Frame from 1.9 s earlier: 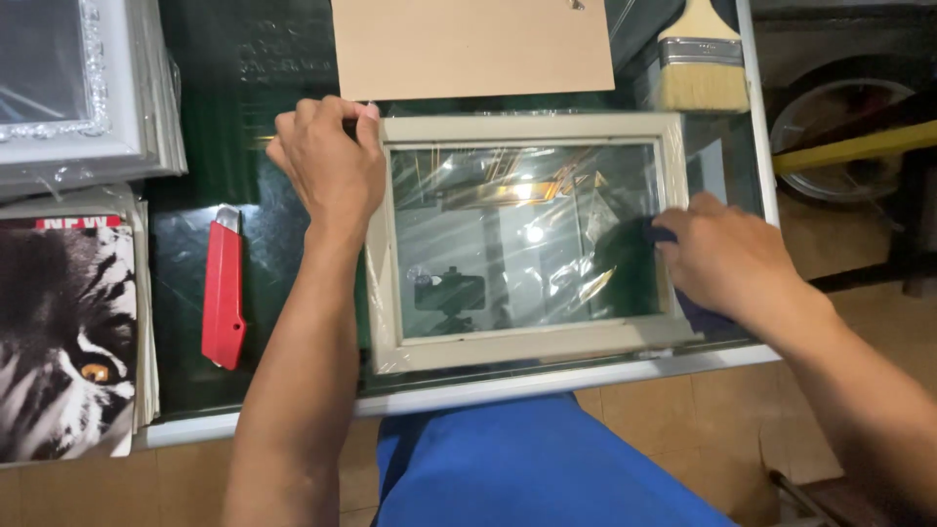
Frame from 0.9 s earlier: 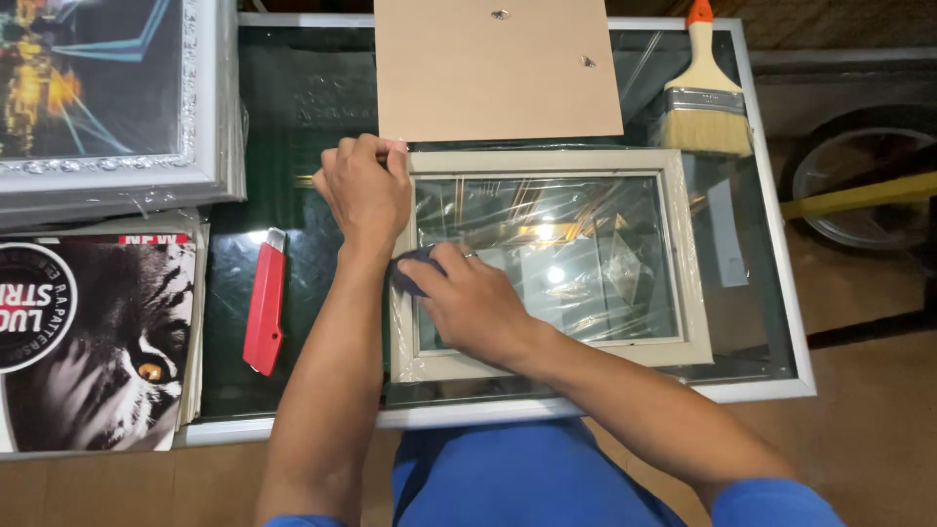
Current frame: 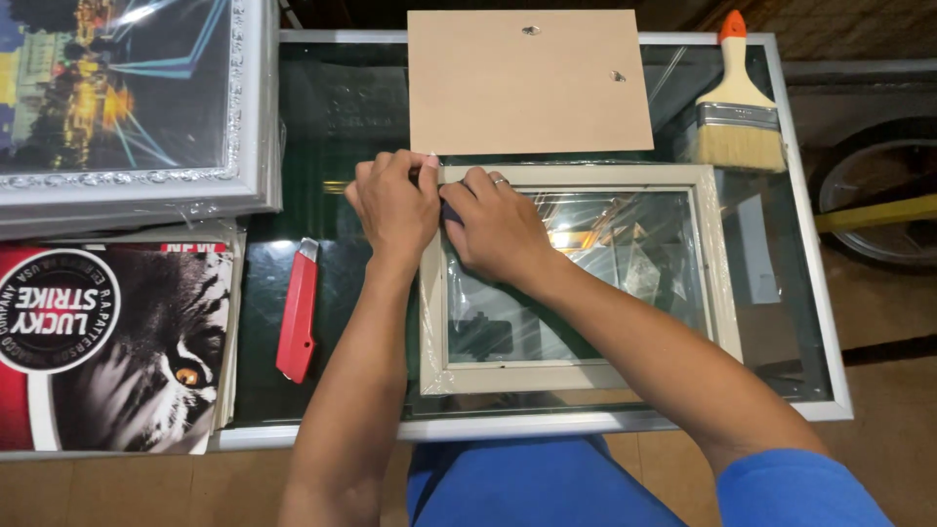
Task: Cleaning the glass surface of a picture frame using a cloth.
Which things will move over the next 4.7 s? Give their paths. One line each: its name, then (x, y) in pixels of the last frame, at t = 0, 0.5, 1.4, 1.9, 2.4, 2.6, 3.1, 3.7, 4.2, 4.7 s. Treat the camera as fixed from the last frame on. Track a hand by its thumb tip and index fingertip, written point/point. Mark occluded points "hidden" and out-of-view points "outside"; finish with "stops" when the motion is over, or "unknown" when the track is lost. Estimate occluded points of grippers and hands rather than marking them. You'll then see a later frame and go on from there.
dark blue cloth: (455, 224) (636, 225) (577, 235) (525, 228) (633, 227) (656, 213) (532, 227) (455, 248) (636, 244) (464, 217)
right hand: (445, 224)/(452, 197) (634, 228)/(643, 206) (577, 243)/(565, 229) (525, 258)/(519, 206) (635, 245)/(636, 210) (627, 242)/(656, 200) (527, 263)/(523, 213) (423, 308)/(436, 242) (618, 284)/(635, 229) (465, 235)/(455, 206)

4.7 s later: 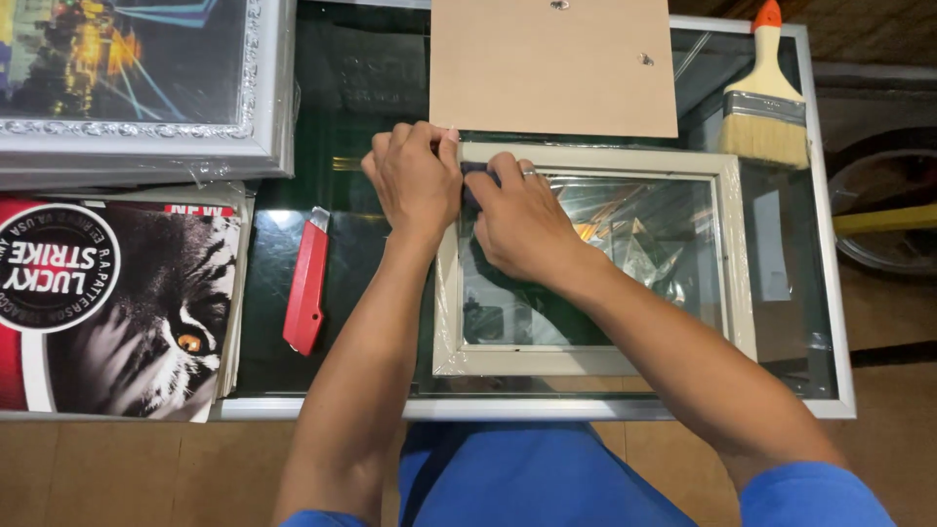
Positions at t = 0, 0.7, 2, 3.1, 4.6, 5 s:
dark blue cloth: (485, 199) (480, 192) (698, 324) (514, 229) (512, 200) (663, 216)
left hand: (454, 137)/(443, 145) (454, 139)/(443, 147) (474, 145)/(447, 143) (477, 148)/(441, 146) stops
right hand: (485, 218)/(476, 187) (487, 206)/(478, 189) (720, 333)/(672, 324) (505, 254)/(503, 196) (508, 223)/(518, 168) (656, 239)/(674, 191)

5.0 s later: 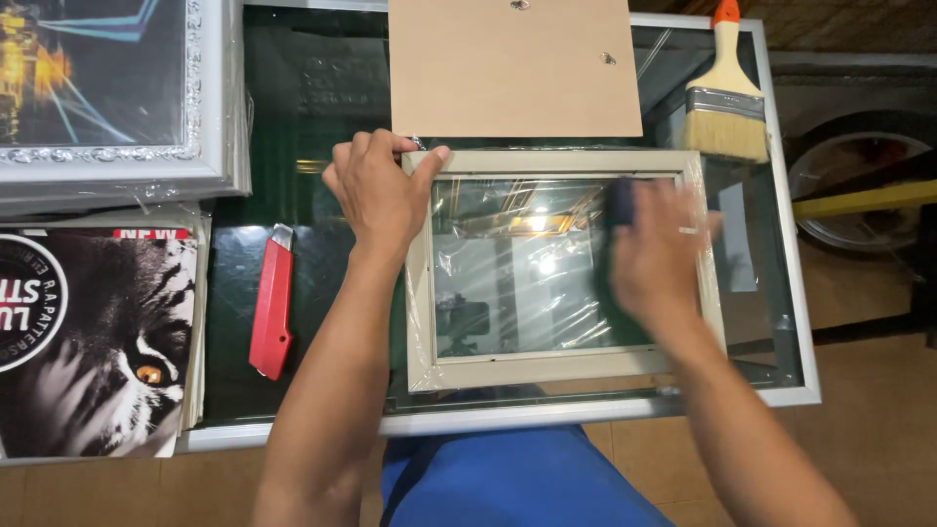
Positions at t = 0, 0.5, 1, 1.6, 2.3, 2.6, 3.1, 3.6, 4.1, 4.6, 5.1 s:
dark blue cloth: (628, 214) (450, 193) (503, 360) (590, 224) (726, 360) (522, 337) (673, 277) (468, 252) (495, 223) (654, 215) (466, 225)
left hand: (444, 157)/(411, 155) (412, 144)/(402, 154) (414, 142)/(405, 153) (436, 152)/(410, 156) (433, 145)/(413, 150) (433, 147)/(406, 152) (435, 151)/(408, 152) (435, 150)/(409, 153) (434, 148)/(409, 151) (435, 149)/(411, 150) (408, 128)/(397, 128)
right hand: (623, 237)/(638, 189) (443, 219)/(435, 179) (477, 350)/(456, 337) (597, 214)/(575, 188) (732, 347)/(686, 337) (521, 340)/(494, 348) (661, 273)/(660, 241) (462, 270)/(461, 228) (496, 239)/(492, 199) (644, 223)/(663, 192) (453, 211)/(446, 171)

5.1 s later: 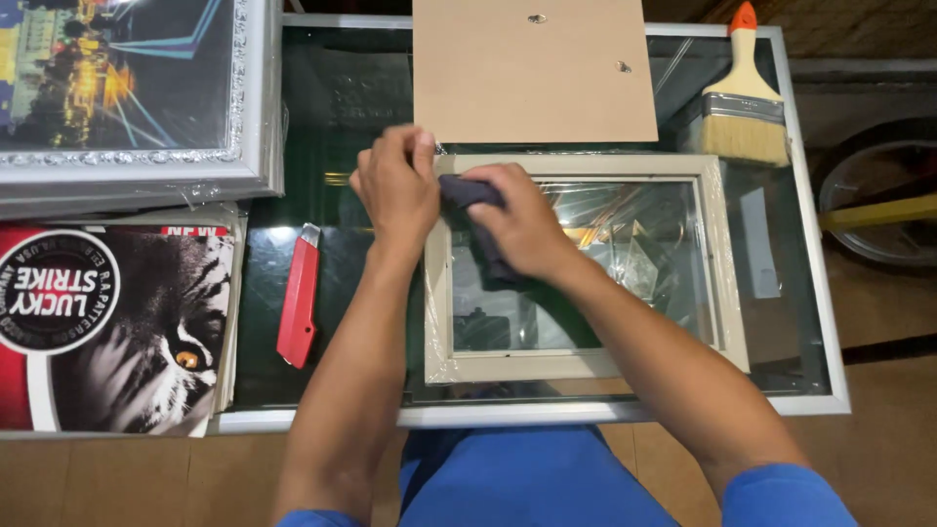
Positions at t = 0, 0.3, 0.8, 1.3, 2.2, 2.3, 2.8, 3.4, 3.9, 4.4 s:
dark blue cloth: (483, 227) (561, 217) (483, 252) (681, 246) (642, 268) (658, 279) (493, 286) (599, 297) (597, 306) (525, 272)
left hand: (430, 137)/(421, 137) (553, 213)/(549, 177) (490, 221)/(467, 200) (706, 213)/(689, 190) (669, 243)/(658, 222) (690, 242)/(679, 221) (496, 263)/(479, 249) (611, 269)/(613, 257) (608, 284)/(607, 275) (531, 244)/(517, 231)
right hand: (471, 214)/(464, 176) (574, 193)/(565, 168) (711, 179)/(726, 162) (726, 175)/(708, 159) (689, 185)/(688, 161) stops

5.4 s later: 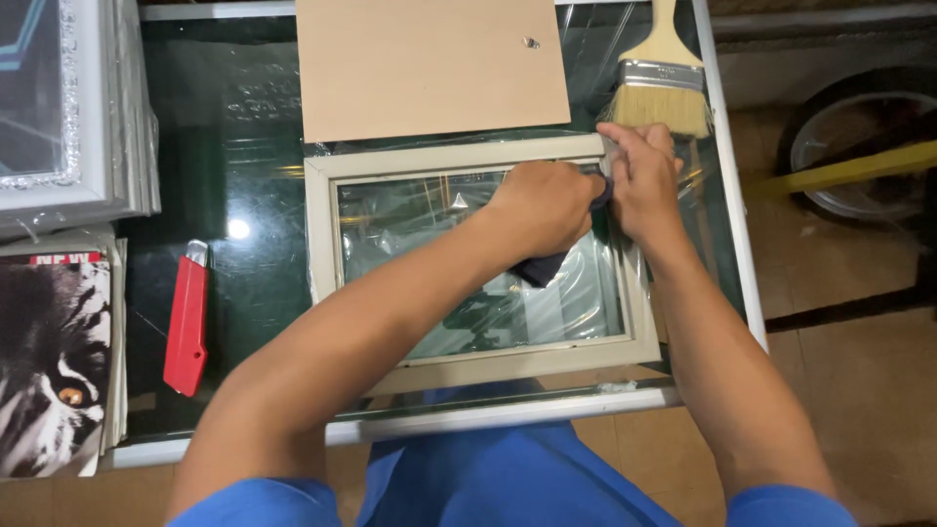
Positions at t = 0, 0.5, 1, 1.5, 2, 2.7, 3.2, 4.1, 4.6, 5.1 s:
dark blue cloth: (552, 249) (528, 290) (454, 273) (446, 266) (544, 225) (439, 219) (464, 213) (458, 222) (561, 199) (375, 245)
left hand: (578, 207)/(578, 197) (548, 299)/(553, 311) (472, 305)/(463, 306) (465, 299)/(450, 308) (559, 248)/(552, 254) (450, 259)/(450, 262) (478, 257)/(479, 254) (471, 252)/(473, 256) (577, 235)/(581, 245) (362, 294)/(375, 296)

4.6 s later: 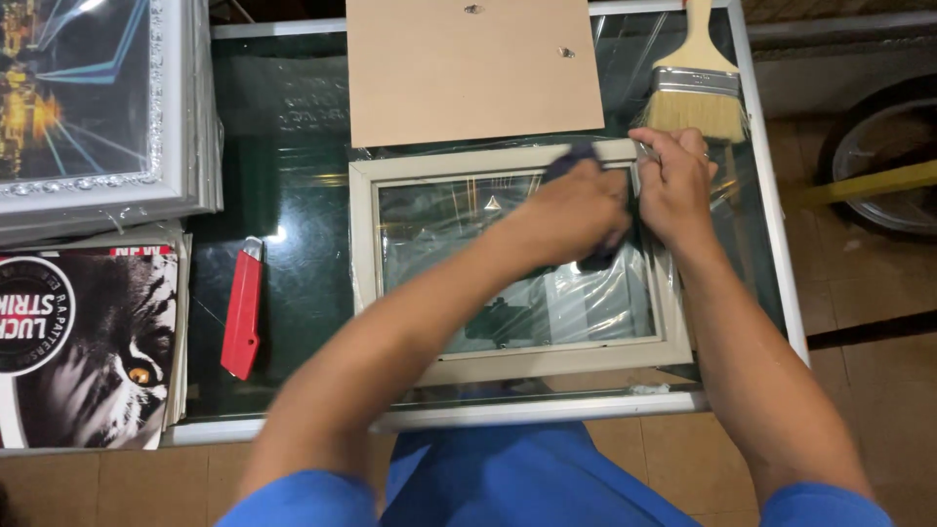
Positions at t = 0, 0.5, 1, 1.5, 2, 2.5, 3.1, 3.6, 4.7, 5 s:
dark blue cloth: (586, 205) (408, 248) (593, 232) (500, 251) (458, 283) (594, 276) (416, 285) (568, 228) (584, 243) (569, 292)
left hand: (602, 240)/(605, 249) (395, 294)/(408, 295) (605, 269)/(600, 278) (518, 291)/(516, 300) (454, 324)/(448, 331) (616, 321)/(609, 323) (411, 323)/(423, 328) (605, 233)/(611, 237) (616, 249)/(617, 238) (632, 300)/(638, 278)

